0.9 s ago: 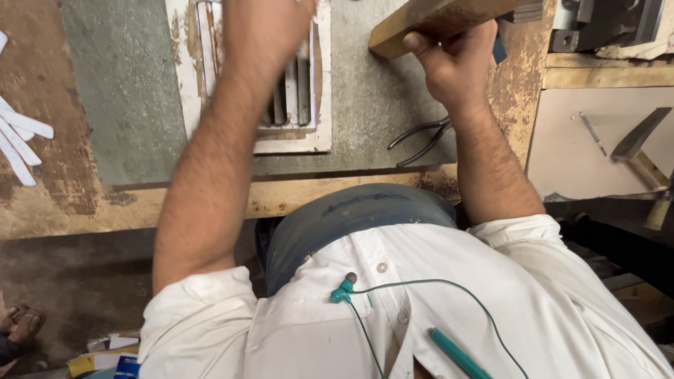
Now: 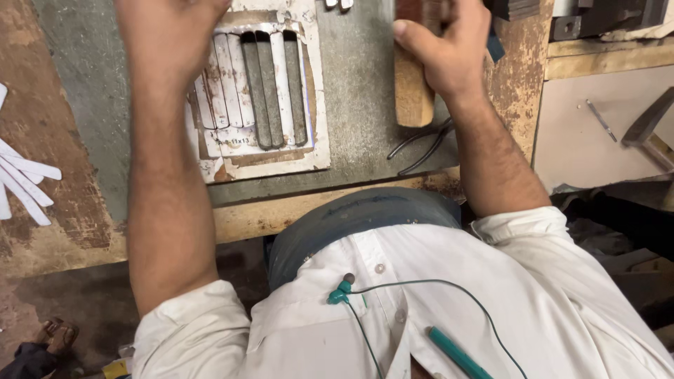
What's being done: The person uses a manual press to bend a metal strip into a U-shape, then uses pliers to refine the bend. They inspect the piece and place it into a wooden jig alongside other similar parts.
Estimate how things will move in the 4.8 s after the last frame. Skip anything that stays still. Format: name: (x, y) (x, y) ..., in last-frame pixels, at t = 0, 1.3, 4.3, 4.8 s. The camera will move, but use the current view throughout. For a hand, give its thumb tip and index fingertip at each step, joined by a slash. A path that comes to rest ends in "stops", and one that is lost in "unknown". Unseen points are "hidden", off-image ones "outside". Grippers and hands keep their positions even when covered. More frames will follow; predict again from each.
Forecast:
white slotted jig board: (256, 84) (239, 96) (243, 132) (246, 147)
right hand: (402, 25)/outside (294, 113)/(294, 72) unknown

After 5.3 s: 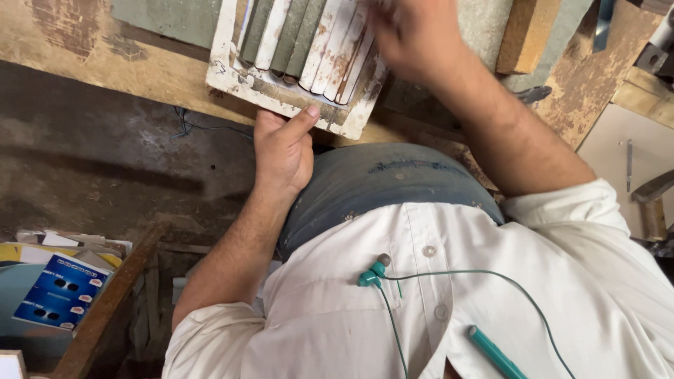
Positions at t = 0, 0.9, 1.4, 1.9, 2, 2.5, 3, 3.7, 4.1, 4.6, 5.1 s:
white slotted jig board: (305, 44) (306, 49) (306, 48) (309, 50) (310, 50) (320, 36) (320, 26) outside stops
white rust-stained strip: (334, 44) (334, 44) (336, 53) (340, 57) (355, 55) (454, 48) (456, 57) (467, 62) (530, 113) (620, 169) (627, 202)
left hand: (313, 109)/(298, 77) (317, 112)/(304, 78) (317, 113)/(302, 77) (318, 113)/(306, 83) (318, 114)/(305, 85) (324, 99)/(318, 83) (322, 94)/(323, 119) (344, 96)/(347, 99) (397, 128)/(395, 119) (512, 158)/(509, 146) (599, 192)/(593, 180)
right hand: (378, 13)/(373, 8) (331, 85)/(324, 75) (328, 90)/(321, 78) (338, 89)/(328, 83) (344, 81)/(339, 70) (434, 66)/(428, 57) (447, 83)/(425, 75) (445, 101)/(430, 82) (477, 145)/(480, 123) (569, 185)/(572, 172) (669, 213)/outside

